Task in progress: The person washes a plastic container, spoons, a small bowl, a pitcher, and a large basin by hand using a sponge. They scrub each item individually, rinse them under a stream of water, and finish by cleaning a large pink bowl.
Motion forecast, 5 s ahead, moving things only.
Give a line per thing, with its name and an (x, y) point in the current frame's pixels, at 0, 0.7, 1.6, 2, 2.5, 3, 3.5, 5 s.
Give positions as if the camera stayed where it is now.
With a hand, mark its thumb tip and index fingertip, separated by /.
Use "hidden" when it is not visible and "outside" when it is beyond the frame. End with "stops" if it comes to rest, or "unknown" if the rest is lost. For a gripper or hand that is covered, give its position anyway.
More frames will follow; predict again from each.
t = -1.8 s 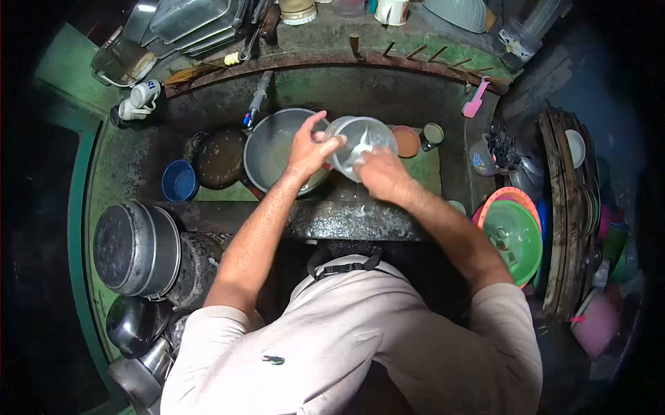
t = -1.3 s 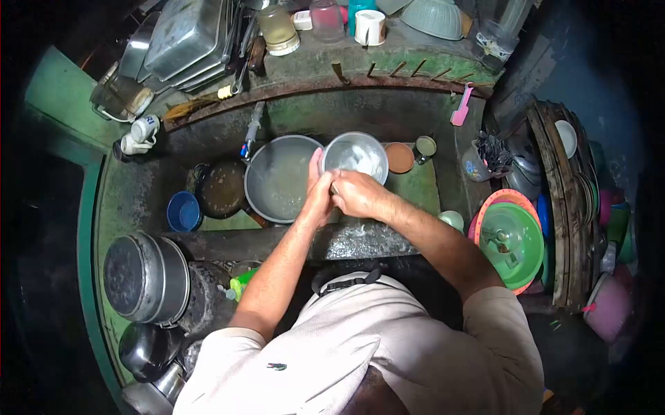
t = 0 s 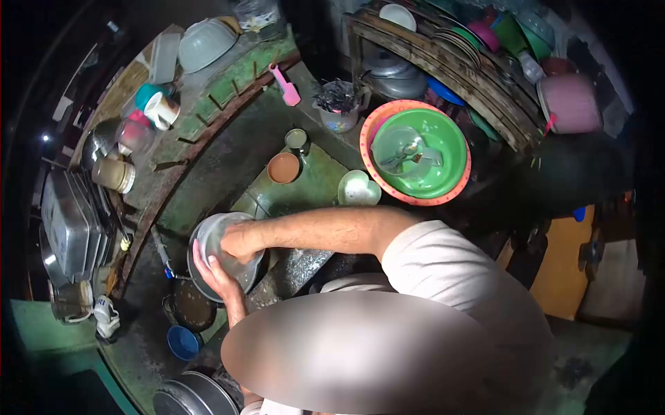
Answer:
clear round plastic container: (229, 247) (226, 215) (229, 205) (227, 216) (237, 220) (225, 219) (232, 217) (247, 210)
left hand: (209, 255)/(195, 241) (203, 222)/(199, 208) (220, 229)/(199, 216) (214, 238)/(194, 226) (213, 245)/(202, 228) (202, 230)/(188, 219) (205, 230)/(197, 215) (224, 231)/(231, 222)
right hand: (242, 256)/(236, 253) (263, 247)/(251, 235) (241, 246)/(237, 241) (239, 256)/(236, 248) (218, 247)/(206, 237) (229, 261)/(230, 256) (257, 228)/(252, 226) (267, 177)/(262, 179)

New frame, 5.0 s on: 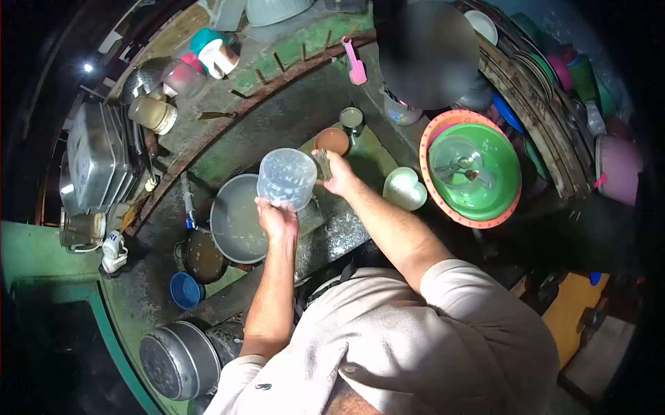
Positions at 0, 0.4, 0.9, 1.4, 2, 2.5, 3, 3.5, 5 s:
clear round plastic container: (287, 178) (313, 177) (307, 166) (301, 165) stops
gray-green scouring sponge: (322, 165) (346, 206) hidden hidden hidden (324, 175) (322, 177) (303, 189) (332, 182)
bunch of metal spoons: (461, 171) (461, 171) (461, 171) (400, 175) (332, 183) (315, 196) (307, 192) (310, 199) (290, 223)
left hand: (259, 196)/(268, 187) (318, 194)/(318, 190) (325, 179)/(315, 167) (308, 216)/(305, 210) (318, 182)/(329, 182) (304, 203)/(310, 196) (299, 205)/(297, 196) (305, 208)/(302, 195) (287, 229)/(293, 242)
right hand: (317, 151)/(312, 152) (347, 194)/(341, 192) (489, 158)/(490, 157) (454, 172)/(453, 170) (349, 203)/(338, 200) (324, 162)/(329, 157) (319, 167)/(318, 154) (296, 179)/(289, 167) (321, 168)/(312, 164)

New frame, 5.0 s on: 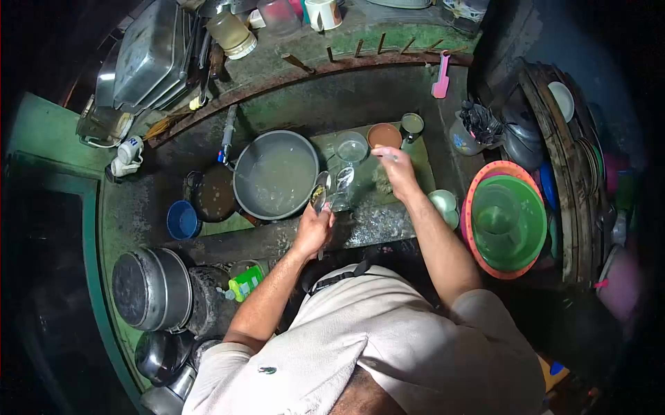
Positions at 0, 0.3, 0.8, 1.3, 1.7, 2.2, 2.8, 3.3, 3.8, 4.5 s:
gray-green scouring sponge: (384, 176) (360, 174) (387, 169) (387, 173) (364, 182) (373, 184) (372, 196) (375, 211) (330, 181) (350, 166)
bunch of metal spoons: (323, 197) (332, 196) (326, 209) (325, 197) (336, 200) (325, 202) (335, 188) (319, 181) (320, 189) (338, 185)
left hand: (327, 203)/(328, 217) (341, 201)/(340, 202) (334, 210)/(340, 211) (336, 204)/(336, 207) (342, 205)/(345, 198) (334, 199)/(343, 201) (345, 187)/(349, 190) (321, 177)/(329, 174) (325, 185)/(332, 199) (342, 185)/(344, 188)
right hand: (379, 159)/(373, 151) (363, 157)/(360, 153) (379, 136)/(372, 144) (394, 155)/(382, 156) (361, 161)/(364, 158) (366, 143)/(359, 152) (359, 171)/(354, 176) (360, 195)/(359, 197) (324, 157)/(330, 160) (341, 145)/(352, 146)

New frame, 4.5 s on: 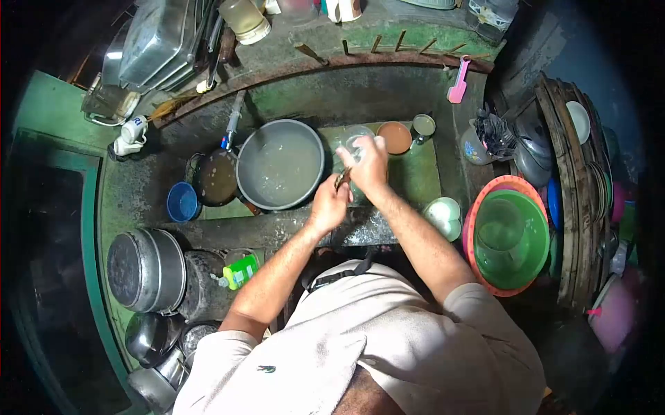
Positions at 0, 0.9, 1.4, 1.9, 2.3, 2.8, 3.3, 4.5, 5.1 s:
gray-green scouring sponge: (355, 166) (383, 154) (365, 165) (349, 188) (354, 231) (364, 167) (340, 180) (355, 170) (349, 178)
bunch of metal spoons: (341, 184) (324, 189) (323, 188) (330, 192) (304, 174) (309, 191) (332, 183) stops
left hand: (346, 185)/(347, 187) (329, 190)/(336, 184) (333, 185)/(342, 184) (336, 187)/(341, 188) (318, 167)/(318, 170) (313, 190)/(321, 186) (339, 185)/(342, 183) (337, 191)/(342, 178) (338, 181)/(344, 182)
right hand: (348, 143)/(360, 145) (406, 128)/(389, 134) (368, 135)/(353, 137) (349, 161)/(343, 165) (336, 214)/(337, 220) (355, 146)/(360, 152) (339, 151)/(340, 151) (354, 137)/(360, 135) (348, 148)/(346, 151)

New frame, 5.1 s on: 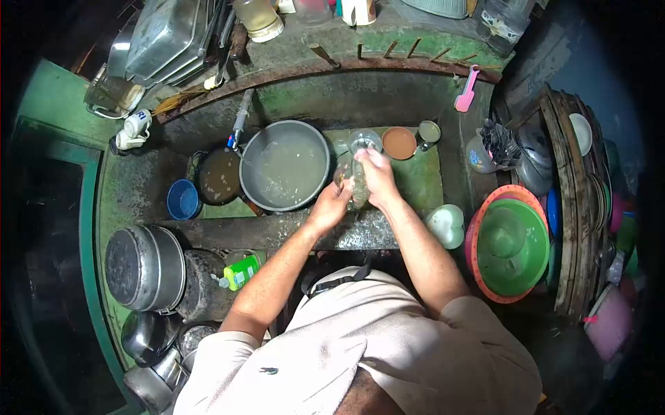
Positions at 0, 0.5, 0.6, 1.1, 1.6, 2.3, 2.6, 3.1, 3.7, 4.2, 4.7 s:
gray-green scouring sponge: (359, 183) (354, 180) (359, 183) (358, 187) (372, 179) (352, 173) (368, 163) (364, 179) (382, 178) (365, 195) (360, 231)
bunch of metal spoons: (342, 183) (341, 185) (340, 187) (341, 187) (338, 189) (340, 183) (344, 181) (344, 180) (343, 193) (345, 194) (327, 174)
left hand: (348, 185)/(353, 187) (350, 192)/(356, 184) (348, 190)/(355, 185) (347, 192)/(354, 186) (349, 191)/(356, 191) (352, 184)/(354, 174) (355, 188)/(358, 171) (352, 187)/(355, 171) (356, 200)/(370, 191) (347, 196)/(351, 211) (333, 166)/(334, 175)
right hand: (359, 152)/(356, 155) (351, 153)/(354, 155) (354, 149)/(356, 152) (348, 151)/(349, 150) (376, 147)/(363, 148) (355, 146)/(362, 147) (375, 127)/(376, 132) (364, 158)/(374, 146) (384, 150)/(371, 145) (368, 164)/(359, 169) (343, 213)/(342, 222)

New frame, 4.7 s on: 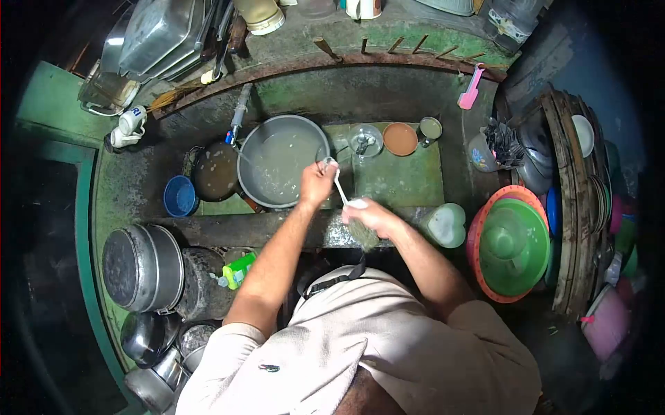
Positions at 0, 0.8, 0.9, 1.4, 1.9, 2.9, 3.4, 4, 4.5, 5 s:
gray-green scouring sponge: (363, 230) (352, 183) (361, 177) (394, 159) (373, 175) (391, 195) (376, 234) (425, 238) (430, 235) (435, 232)
bunch of metal spoons: (328, 172) (350, 190) (355, 184) (367, 174) (364, 177) (385, 197) (360, 188) (365, 141) (381, 150) hidden
clear plastic pitcher: (504, 232) (504, 232) (504, 232) (504, 232) (504, 232) (504, 232) (504, 232) (504, 232) (508, 234) (418, 160)
left hand: (335, 163)/(336, 173) (348, 190)/(355, 189) (351, 192)/(358, 191) (362, 192)/(372, 182) (361, 180)/(361, 181) (376, 207)/(373, 213) (349, 165)/(354, 166) (365, 141)/(367, 149) (384, 183)/(387, 185) (426, 247)/(431, 204)
right hand: (345, 212)/(344, 221) (346, 158)/(348, 155) (360, 146)/(360, 146) (406, 130)/(398, 136) (371, 149)/(372, 147) (391, 169)/(386, 174) (363, 214)/(361, 219) (440, 219)/(437, 214) (514, 253)/(519, 261) (436, 201)/(430, 204)

